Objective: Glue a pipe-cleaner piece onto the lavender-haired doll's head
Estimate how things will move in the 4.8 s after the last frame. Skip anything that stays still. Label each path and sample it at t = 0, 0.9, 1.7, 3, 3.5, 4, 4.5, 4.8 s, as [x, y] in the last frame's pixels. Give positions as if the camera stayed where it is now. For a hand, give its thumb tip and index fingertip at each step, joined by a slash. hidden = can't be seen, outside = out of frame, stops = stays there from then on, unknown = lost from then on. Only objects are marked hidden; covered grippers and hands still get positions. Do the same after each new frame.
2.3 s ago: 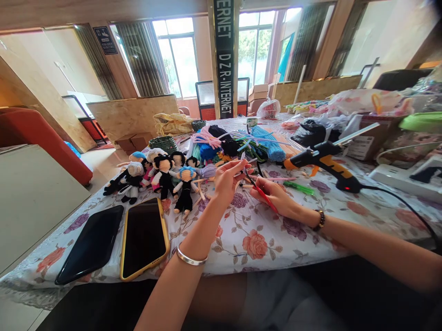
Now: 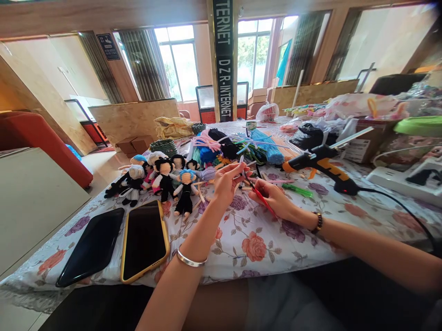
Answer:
red-handled scissors: [259, 195] [274, 199] [272, 202] [265, 205] stops
short lavender pipe-cleaner piece: [242, 160] [226, 161] [228, 160] [256, 175] [248, 168] [254, 168] [256, 171] [256, 173]
left hand: [247, 163]/[245, 166] [230, 162]/[230, 166] [233, 161]/[232, 166] [254, 178]/[259, 176] [239, 173]/[246, 172] [244, 168]/[249, 170] [250, 168]/[250, 172] [251, 170]/[251, 174]
right hand: [247, 194]/[258, 196] [266, 204]/[281, 204] [269, 204]/[279, 201] [258, 175]/[263, 187] [267, 167]/[268, 177] [263, 172]/[264, 179] [261, 174]/[260, 179] [263, 172]/[262, 175]

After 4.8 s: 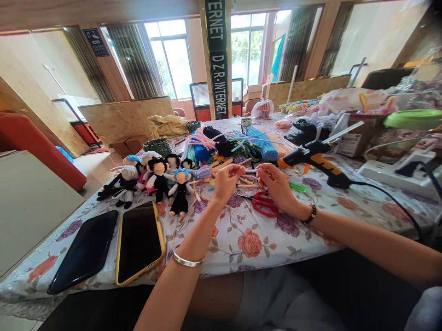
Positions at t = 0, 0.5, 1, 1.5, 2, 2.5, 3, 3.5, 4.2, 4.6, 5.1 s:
left hand: [245, 168]/[245, 172] [246, 169]/[246, 173] [242, 168]/[243, 174] [245, 167]/[244, 174] [253, 171]/[250, 170] [256, 175]/[253, 176] [261, 182]/[258, 181] [256, 177]/[253, 178] stops
right hand: [257, 169]/[257, 172] [258, 168]/[258, 174] [258, 168]/[257, 173] [257, 170]/[258, 175] [258, 168]/[257, 172] [257, 170]/[253, 174] [253, 173]/[253, 178] [255, 176]/[257, 179] [252, 177]/[251, 182] [254, 177]/[254, 184] [254, 174]/[252, 179]

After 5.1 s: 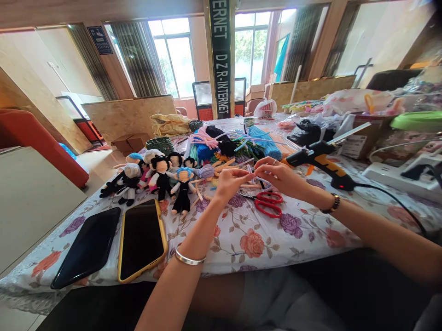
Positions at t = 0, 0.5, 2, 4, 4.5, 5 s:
short lavender pipe-cleaner piece: [251, 171] [252, 172] [254, 174] [263, 180] [266, 181] hidden
lavender-haired doll: [211, 170] [211, 170] [211, 170] [214, 165] [219, 156] [210, 146]
left hand: [258, 174]/[253, 176] [258, 175]/[253, 178] [261, 179]/[256, 181] [217, 167]/[211, 158] [224, 161]/[223, 149] [218, 153]/[206, 147]
right hand: [258, 174]/[255, 179] [258, 172]/[258, 177] [262, 175]/[255, 177] [272, 189]/[272, 194] [276, 195]/[277, 201] unknown

